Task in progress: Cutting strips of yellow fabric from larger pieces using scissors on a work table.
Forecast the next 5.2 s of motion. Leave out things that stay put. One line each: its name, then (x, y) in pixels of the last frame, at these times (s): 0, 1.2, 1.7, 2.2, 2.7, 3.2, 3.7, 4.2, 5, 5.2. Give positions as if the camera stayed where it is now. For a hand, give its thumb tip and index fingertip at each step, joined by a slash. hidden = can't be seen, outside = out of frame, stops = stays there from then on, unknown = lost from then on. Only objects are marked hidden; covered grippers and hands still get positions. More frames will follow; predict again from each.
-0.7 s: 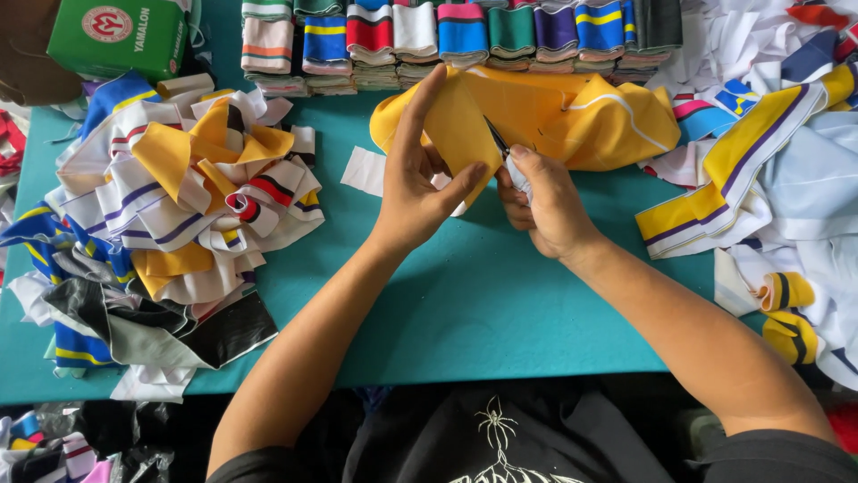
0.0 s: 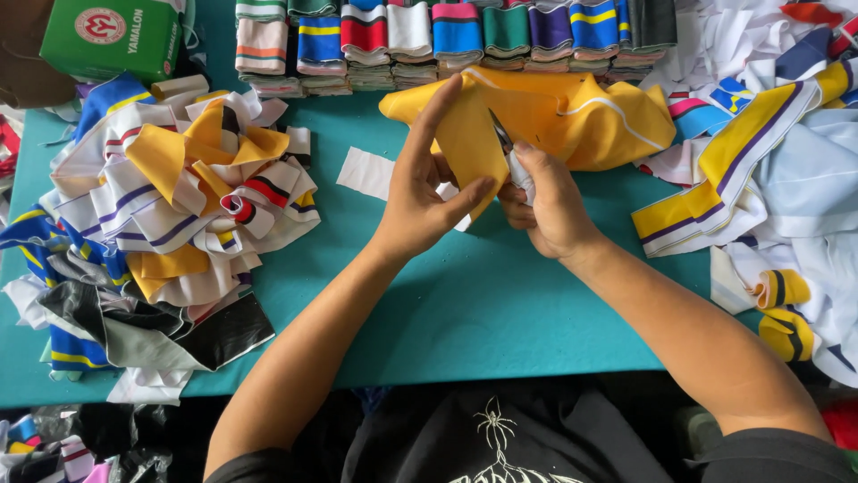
large yellow fabric piece with white seam: (560, 119) (562, 118) (563, 116) (564, 115) (554, 99) (525, 135) (556, 119) (569, 127) stops
scissors with white-wrapped handles: (513, 158) (520, 156) (524, 150) (525, 151) (690, 71) (621, 99) (686, 53) (504, 170) (492, 168) (493, 168)
small yellow fabric strip: (472, 145) (481, 159) (487, 162) (466, 158) (441, 206) stops
left hand: (495, 175)/(458, 82) (509, 193)/(478, 95) (513, 203)/(484, 97) (488, 177)/(449, 78) (369, 100)/(356, 50) (436, 146)/(398, 111) (429, 133)/(444, 95) (464, 152)/(443, 90) (474, 163)/(463, 109) (469, 157)/(452, 101)
right hand: (519, 146)/(519, 189) (524, 140)/(520, 179) (531, 136)/(524, 176) (534, 133)/(519, 174) (667, 72)/(673, 66) (587, 96)/(607, 74) (659, 49)/(681, 39) (508, 139)/(496, 189) (496, 144)/(497, 196) (499, 143)/(491, 192)

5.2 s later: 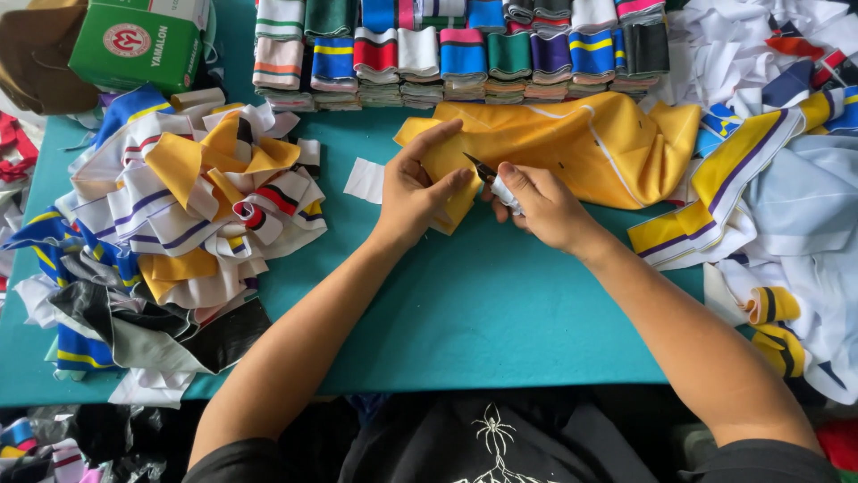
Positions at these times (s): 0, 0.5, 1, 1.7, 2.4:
left hand: (474, 171)/(458, 119) (475, 176)/(454, 114) (474, 171)/(443, 105) (484, 179)/(449, 106) (490, 191)/(458, 114)

